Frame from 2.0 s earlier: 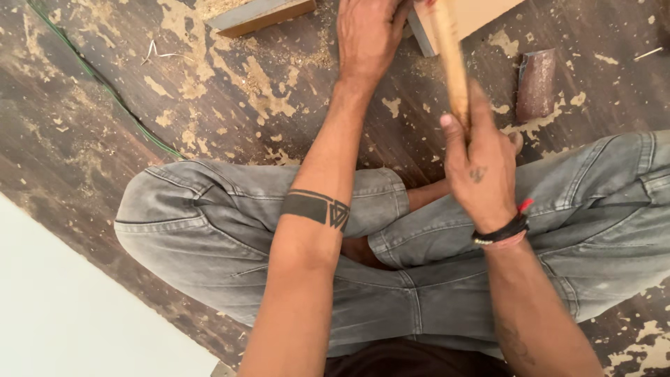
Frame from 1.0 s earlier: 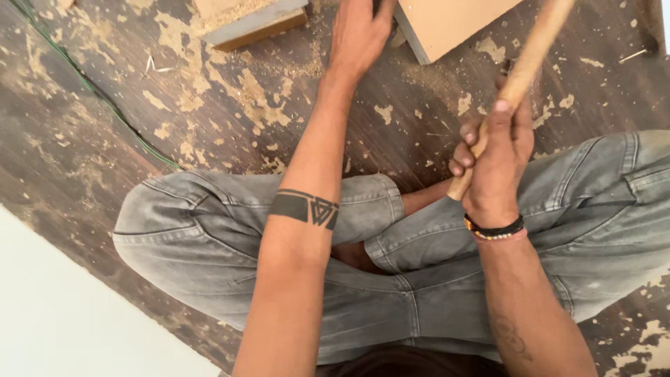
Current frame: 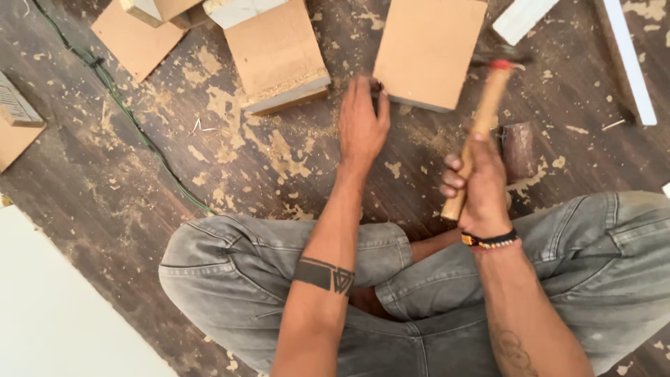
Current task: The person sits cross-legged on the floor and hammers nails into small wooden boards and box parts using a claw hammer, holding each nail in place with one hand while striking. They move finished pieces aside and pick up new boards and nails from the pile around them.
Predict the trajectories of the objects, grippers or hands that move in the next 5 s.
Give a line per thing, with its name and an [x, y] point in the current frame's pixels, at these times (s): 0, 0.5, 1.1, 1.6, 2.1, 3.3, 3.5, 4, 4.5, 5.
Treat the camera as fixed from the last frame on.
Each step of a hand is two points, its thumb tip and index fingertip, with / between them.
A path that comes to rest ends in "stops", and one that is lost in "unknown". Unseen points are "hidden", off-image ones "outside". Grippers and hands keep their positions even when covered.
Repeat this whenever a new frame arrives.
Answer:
wooden-handled hammer with red band: [485, 117] [495, 108] [491, 100] [479, 101] [480, 123] [457, 125] [443, 128] [450, 122] [483, 122] [468, 125]
small wooden box with square tan panel: [428, 50] [415, 37] [410, 35] [410, 36] [410, 35] [412, 32] [412, 30] [414, 28] [423, 38] [428, 50]
left hand: [383, 92]/[375, 84] [391, 92]/[386, 81] [391, 89]/[384, 82] [397, 84]/[391, 76] [396, 79]/[391, 68] [410, 83]/[408, 70] [407, 82]/[408, 66] [410, 82]/[412, 69] [397, 79]/[397, 65] [402, 90]/[404, 77]
right hand: [479, 137]/[466, 129] [481, 133]/[473, 129] [470, 132]/[466, 124] [462, 131]/[459, 124] [468, 150]/[463, 154] [449, 173]/[465, 145] [446, 171]/[464, 142] [449, 173]/[464, 147] [473, 162]/[465, 152] [462, 166]/[456, 155]

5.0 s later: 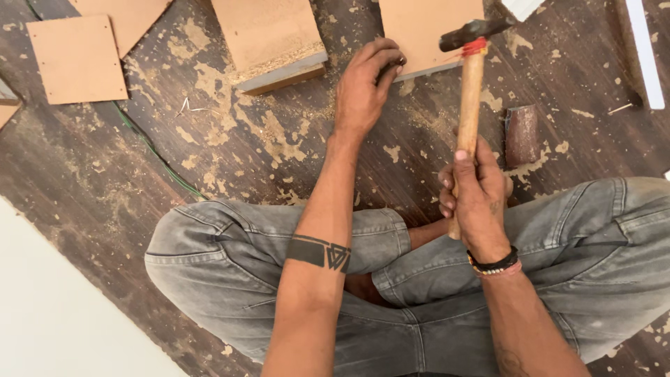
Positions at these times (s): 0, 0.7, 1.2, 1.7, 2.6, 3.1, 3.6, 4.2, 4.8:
wooden-handled hammer with red band: [469, 107] [439, 118] [452, 109] [473, 108] [478, 102] [486, 108] [493, 111] [526, 114] [507, 113]
small wooden box with square tan panel: [429, 26] [438, 32] [433, 40] [432, 47] [432, 48] [435, 45] [438, 43] [408, 68] [406, 35]
left hand: [401, 70]/[403, 56] [399, 70]/[401, 53] [402, 69]/[405, 58] [401, 68]/[400, 57] [403, 65]/[404, 54] [404, 75]/[408, 66] [390, 60]/[395, 51] [398, 42]/[397, 36] [388, 57]/[389, 51]
right hand: [462, 150]/[455, 139] [443, 166]/[461, 134] [453, 158]/[465, 137] [461, 156]/[461, 135] [464, 153]/[469, 132] [467, 147]/[468, 133] [474, 145]/[471, 135] [503, 143]/[498, 128] [488, 140]/[477, 138]

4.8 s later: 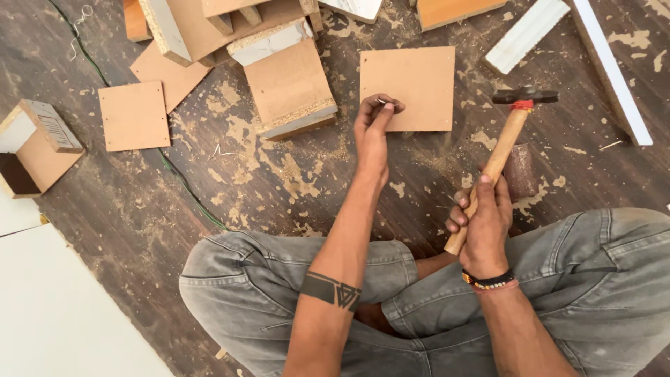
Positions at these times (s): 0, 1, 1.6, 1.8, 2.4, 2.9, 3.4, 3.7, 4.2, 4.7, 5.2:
wooden-handled hammer with red band: [501, 153] [473, 130] [454, 170] [452, 173] [460, 183] [465, 176] [468, 172] [465, 170] [460, 157] [499, 184] [519, 174]
small wooden box with square tan panel: [407, 89] [404, 81] [389, 80] [395, 77] [399, 72] stops
left hand: [392, 108]/[393, 102] [405, 115]/[404, 106] [396, 117]/[393, 107] [393, 109]/[394, 100] [408, 114]/[405, 103] [419, 115]/[417, 105] [418, 113]/[416, 104] [418, 114]/[418, 104] [419, 117]/[420, 104] [420, 114]/[422, 104] [416, 111]/[418, 102]
right hand: [486, 177]/[477, 175] [471, 144]/[462, 149] [452, 184]/[442, 183] [449, 188]/[436, 181] [461, 194]/[443, 186] [463, 190]/[450, 179] [463, 191]/[453, 177] [459, 193]/[451, 177] [449, 203]/[471, 176] [468, 213]/[478, 198] [482, 211]/[497, 177]

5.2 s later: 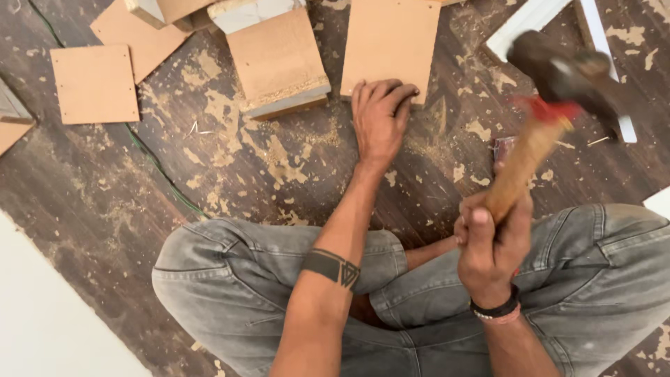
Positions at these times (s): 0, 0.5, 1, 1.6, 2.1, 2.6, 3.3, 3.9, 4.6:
wooden-handled hammer with red band: [518, 168] [455, 147] [448, 143] [460, 152] [462, 156] [472, 156] [463, 154] [511, 163] [476, 145]
left hand: [411, 97]/[413, 87] [410, 98]/[411, 87] [409, 101]/[412, 87] [415, 95]/[414, 85] [407, 82]/[402, 73] [415, 94]/[414, 82] [417, 96]/[420, 88] [421, 97]/[424, 85] [416, 90]/[418, 80]
right hand: [478, 204]/[495, 170] [447, 193]/[460, 165] [446, 183]/[456, 164] [451, 185]/[445, 169] [443, 189]/[443, 173] [444, 190]/[448, 173] [448, 187]/[449, 169] [472, 190]/[481, 172] [468, 180]/[458, 171]

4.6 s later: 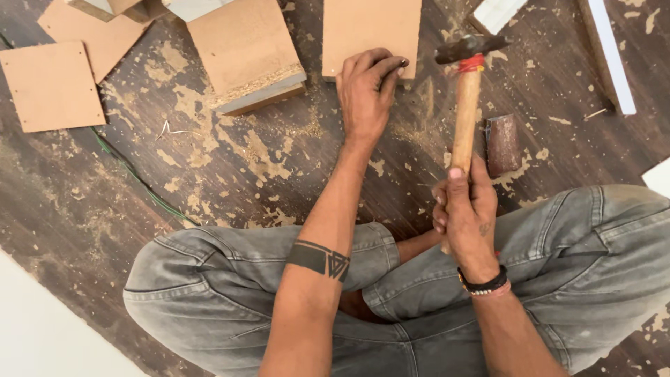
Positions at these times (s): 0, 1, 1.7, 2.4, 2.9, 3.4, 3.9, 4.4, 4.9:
wooden-handled hammer with red band: [464, 128] [472, 119] [447, 118] [471, 116] [527, 124] [473, 112] [464, 111] [442, 106] [475, 108]
small wooden box with square tan panel: [372, 29] [371, 51] [363, 50] [366, 53] [366, 63] [364, 59] [365, 62] [368, 62] [378, 59]
right hand: [457, 166]/[447, 155] [456, 171]/[474, 137] [446, 166]/[456, 145] [459, 163]/[461, 139] [480, 176]/[496, 142] [459, 160]/[460, 139] [455, 157]/[458, 135] [445, 150]/[451, 136] [464, 147]/[459, 130]

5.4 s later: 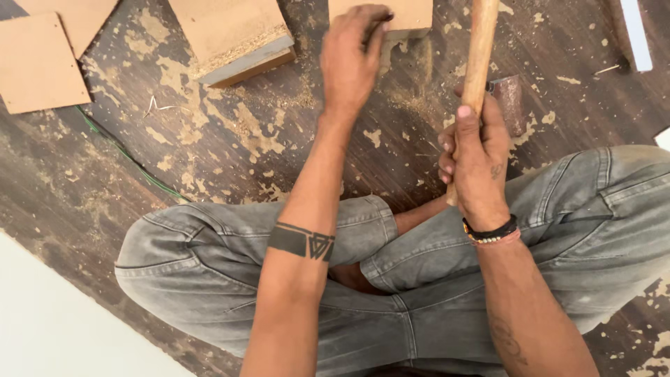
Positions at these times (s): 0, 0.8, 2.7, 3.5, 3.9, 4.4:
wooden-handled hammer with red band: [478, 61] [470, 78] [476, 69] [492, 64] [480, 68] [467, 74]
small wooden box with square tan panel: [382, 14] [374, 33] [376, 19] outside outside outside
left hand: [386, 23]/[387, 9] [405, 29]/[396, 28] [411, 18]/[411, 7] [358, 30]/[356, 19] [379, 40]/[376, 28] [383, 32]/[380, 20]
right hand: [467, 104]/[458, 90] [459, 107]/[447, 98] [460, 121]/[463, 104] [471, 109]/[465, 94] [461, 110]/[454, 97] [452, 115]/[444, 102]

